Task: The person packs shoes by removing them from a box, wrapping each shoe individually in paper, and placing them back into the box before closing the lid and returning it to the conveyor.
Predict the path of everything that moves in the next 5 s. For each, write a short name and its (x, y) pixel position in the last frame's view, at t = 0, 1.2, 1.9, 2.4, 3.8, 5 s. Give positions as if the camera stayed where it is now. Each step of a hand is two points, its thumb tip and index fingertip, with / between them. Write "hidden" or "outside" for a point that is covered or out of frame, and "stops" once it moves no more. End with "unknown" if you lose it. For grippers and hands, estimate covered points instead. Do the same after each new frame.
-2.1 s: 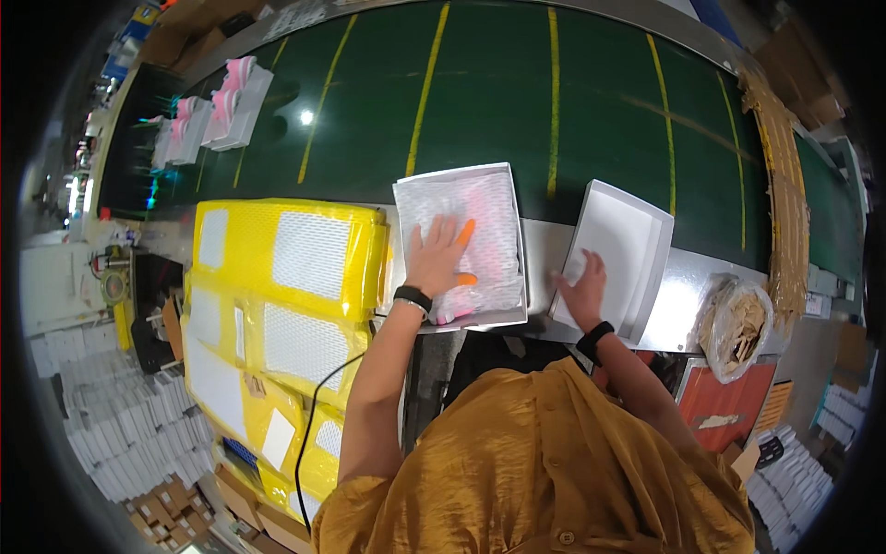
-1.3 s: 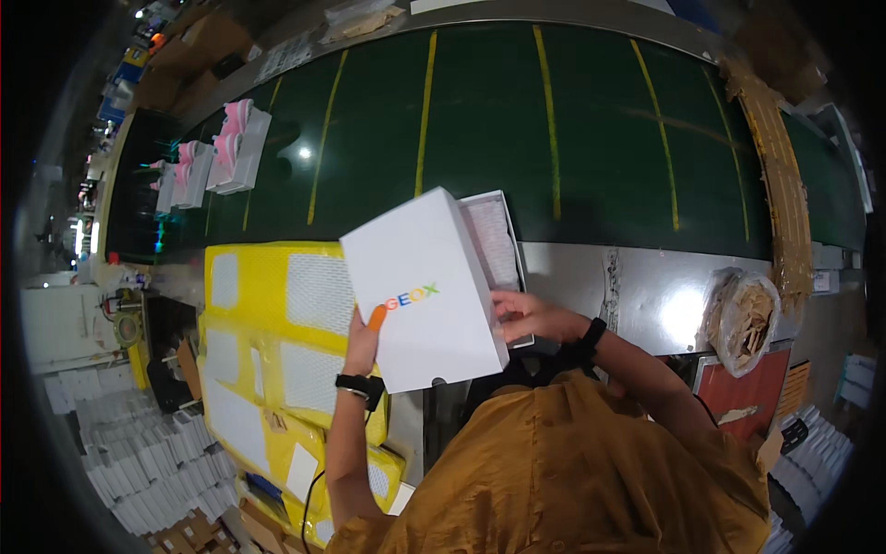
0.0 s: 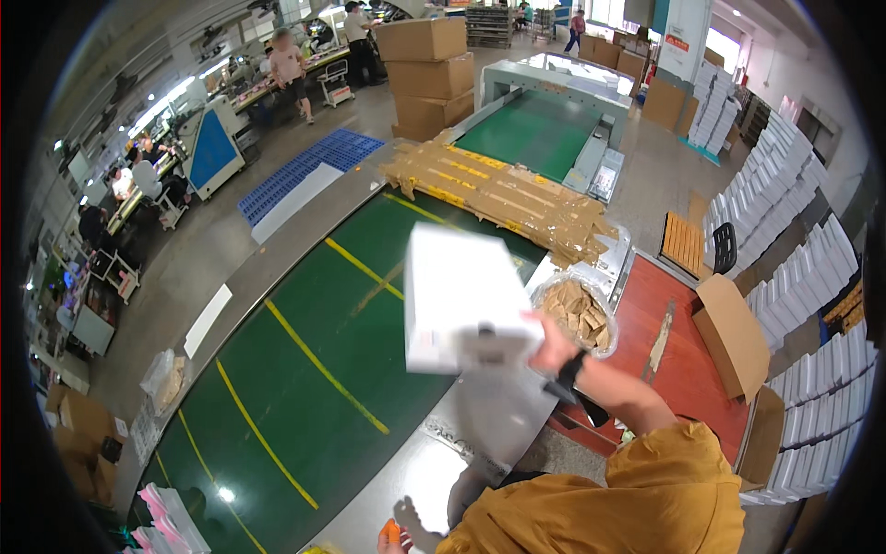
white shoe box: (177, 524) (177, 524) (234, 513) (331, 511) (356, 494) (336, 526)
white GEOX box lid: hidden hidden hidden hidden (361, 472) (398, 504)
pink sneaker: (163, 534) (163, 534) (213, 504) (307, 526) (446, 424) (446, 424)
pink sneaker: (152, 510) (152, 510) (187, 495) (275, 500) (449, 409) (449, 409)
left hand: (395, 527)/(398, 521) (220, 544)/(205, 545) (273, 491)/(273, 488) (409, 505)/(403, 496) (429, 510)/(426, 508) outside
right hand: (521, 314)/(498, 317) (374, 452)/(381, 444) (366, 467)/(368, 458) (346, 469)/(321, 469) (449, 494)/(408, 455) (389, 466)/(375, 457)

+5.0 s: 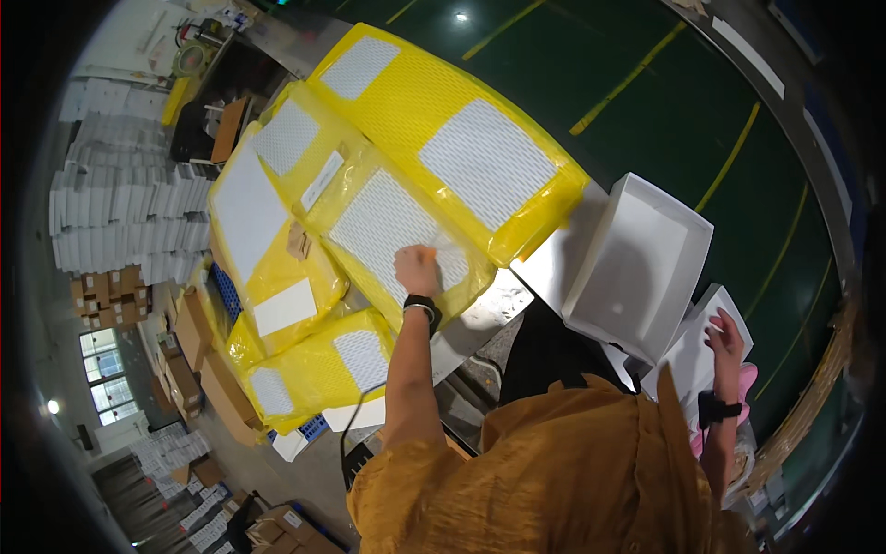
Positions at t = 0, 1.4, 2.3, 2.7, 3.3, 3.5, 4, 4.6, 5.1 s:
pink sneaker: (748, 416) (748, 416) (693, 327) (621, 268) (629, 258) (629, 258) (629, 258) hidden hidden
pink sneaker: (741, 388) (741, 388) (741, 388) (741, 388) (741, 388) (741, 388) (733, 406) (673, 283) (657, 280)
white wrapping paper sheet: (388, 233) (641, 294) (599, 269) (610, 260) (655, 292) (657, 291) (673, 294) (700, 309) (694, 317)
left hand: (429, 251)/(419, 251) (481, 178)/(465, 174) (440, 173)/(427, 172) (485, 213)/(492, 207) (635, 283)/(642, 254) (634, 309)/(646, 275) (650, 316)/(661, 294) (657, 276)/(643, 271) (654, 265)/(643, 247)
right hand: (713, 330)/(718, 310) (743, 385)/(753, 382) (680, 341)/(685, 323) (619, 285)/(631, 270) (673, 313)/(681, 298) (708, 383)/(722, 379) (706, 426)/(718, 425) (681, 370)/(677, 357) (665, 364)/(669, 353)

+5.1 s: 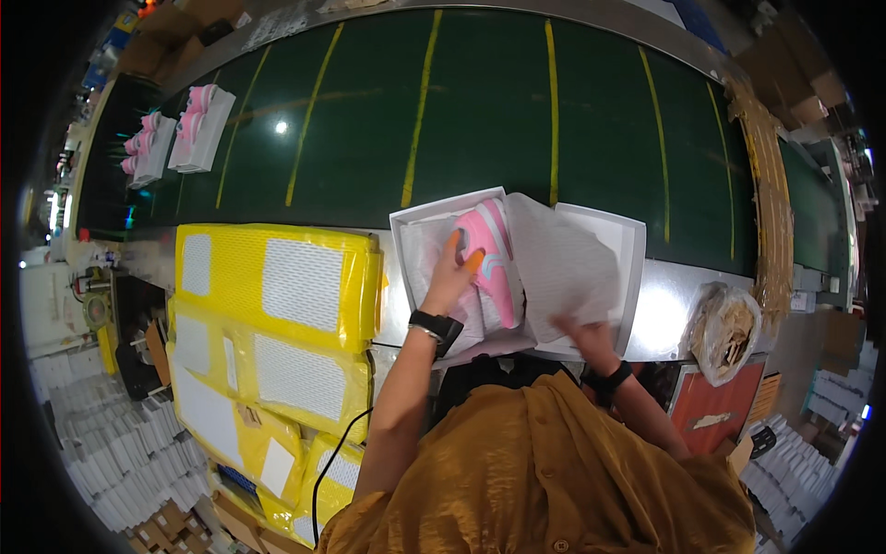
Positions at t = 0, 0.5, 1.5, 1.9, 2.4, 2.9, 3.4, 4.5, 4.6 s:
white shoe box: (461, 277) (461, 277) (461, 277) (468, 275) (539, 284) (808, 232) hidden hidden hidden
white GEOX box lid: (598, 281) (598, 281) (492, 261) (469, 266) (526, 267) (814, 224) hidden hidden hidden
white wrapping paper sheet: (533, 270) (460, 273) hidden hidden hidden hidden hidden hidden hidden
white shoe box: (202, 130) (202, 130) (202, 130) (202, 130) (202, 130) (202, 130) (202, 130) (227, 108) (226, 110)
pink sneaker: (198, 100) (198, 100) (198, 100) (198, 100) (198, 100) (198, 100) (198, 100) (228, 72) (227, 70)
pink sneaker: (188, 126) (188, 126) (188, 126) (188, 126) (188, 126) (188, 126) (188, 126) (220, 100) (219, 100)
left hand: (478, 251)/(466, 240) (463, 312)/(453, 258) (455, 286)/(435, 258) (424, 285)/(419, 275) (422, 297)/(452, 300) (501, 292)/(509, 292) (403, 255)/(414, 253) (253, 140)/(237, 138) (261, 137)/(244, 132)
right hand: (553, 321)/(552, 308) (508, 309)/(509, 292) (553, 267)/(534, 261) (520, 258)/(524, 242) (578, 317)/(563, 295) (806, 265)/(785, 259) (506, 258)/(498, 259) (491, 204)/(493, 206) (491, 205)/(493, 206)

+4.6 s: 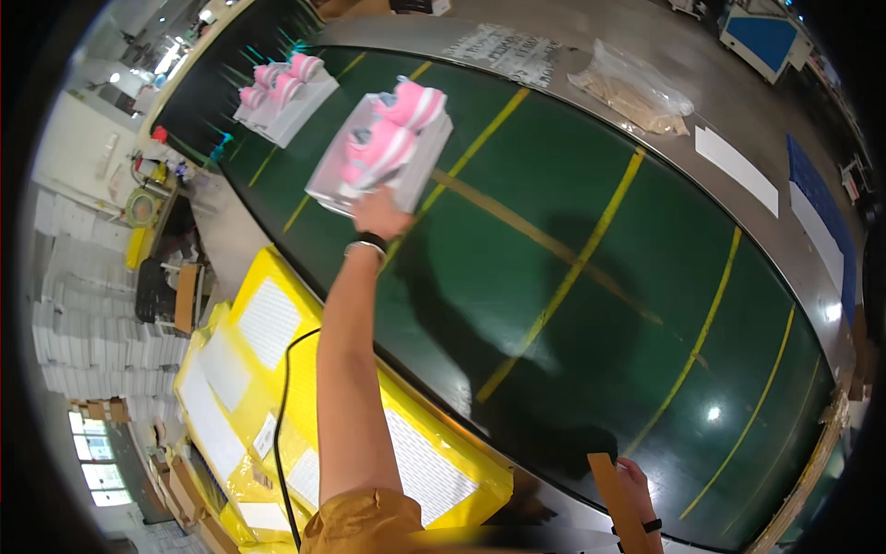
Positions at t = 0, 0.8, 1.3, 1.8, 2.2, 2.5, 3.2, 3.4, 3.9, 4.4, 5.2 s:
white shoe box: (381, 159) (619, 486) (613, 542) (628, 551) outside (630, 548) (641, 552) (630, 544) outside (577, 536) (561, 528)
white GEOX box lid: hidden hidden hidden hidden hidden hidden outside outside (639, 542) outside outside
pink sneaker: (410, 107) (692, 474) outside outside outside stops
pink sneaker: (378, 151) (634, 501) outside outside outside outside outside stops
left hand: (412, 224)/(391, 196) (590, 539)/(614, 529) outside outside outside outside outside outside outside outside outside
right hand: (618, 471)/(616, 464) (674, 532)/(687, 520) outside outside outside outside outside outside/(641, 553) outside/(632, 550) outside outside

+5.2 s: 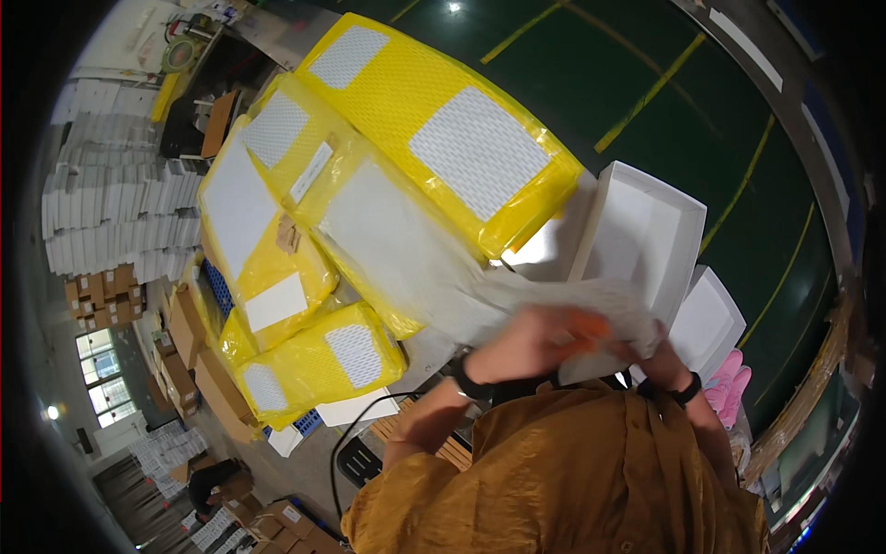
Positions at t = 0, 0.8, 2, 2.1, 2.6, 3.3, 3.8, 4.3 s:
pink sneaker: (737, 392) (737, 392) (737, 392) (737, 392) (737, 392) (754, 398) (699, 313) (653, 257)
pink sneaker: (723, 381) (723, 381) (607, 257) (607, 259) (676, 261) (676, 261) hidden hidden
white wrapping paper sheet: (464, 284) (630, 263) (624, 241) (643, 257) (676, 268) (704, 286) (717, 281) (686, 292)
left hand: (568, 332)/(579, 323) (468, 173)/(452, 169) (427, 201)/(444, 184) (474, 212)/(484, 193) (643, 304)/(652, 256) (670, 307)/(691, 279) (660, 327)/(663, 311) (651, 232)/(640, 235)
right hand: (623, 357)/(623, 316) (760, 368)/(767, 369) (605, 272)/(607, 257) (605, 273)/(611, 257) (698, 359)/(719, 350) (724, 428)/(732, 430) (700, 374)/(716, 343) (695, 335)/(689, 318)

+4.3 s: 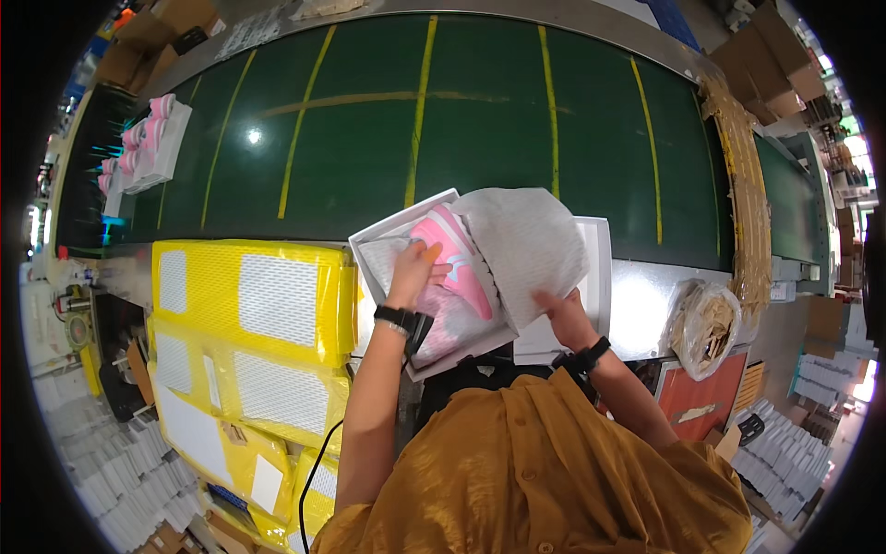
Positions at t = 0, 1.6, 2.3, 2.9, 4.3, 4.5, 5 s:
white shoe box: (432, 284) (416, 287) (539, 287) (789, 205) hidden hidden hidden
white GEOX box lid: (574, 288) (412, 278) (526, 263) (787, 194) hidden hidden hidden
white shoe box: (159, 145) (159, 145) (159, 145) (159, 145) (159, 145) (159, 145) (199, 143)
pink sneaker: (161, 108) (161, 108) (161, 108) (161, 108) (161, 108) (161, 108) (186, 100)
pink sneaker: (151, 133) (151, 133) (151, 133) (151, 133) (151, 133) (151, 133) (192, 127)
left hand: (435, 242)/(435, 249) (396, 320)/(378, 308) (445, 301)/(458, 302) (467, 333)/(465, 324) (198, 180)/(183, 176) (191, 170)/(173, 167) (235, 133)/(230, 122)
right hand: (535, 290)/(527, 275) (472, 266)/(476, 250) (591, 317)/(569, 308) (713, 206)/(707, 199) (337, 228)/(344, 184) (346, 241)/(349, 191) (352, 245)/(351, 195)

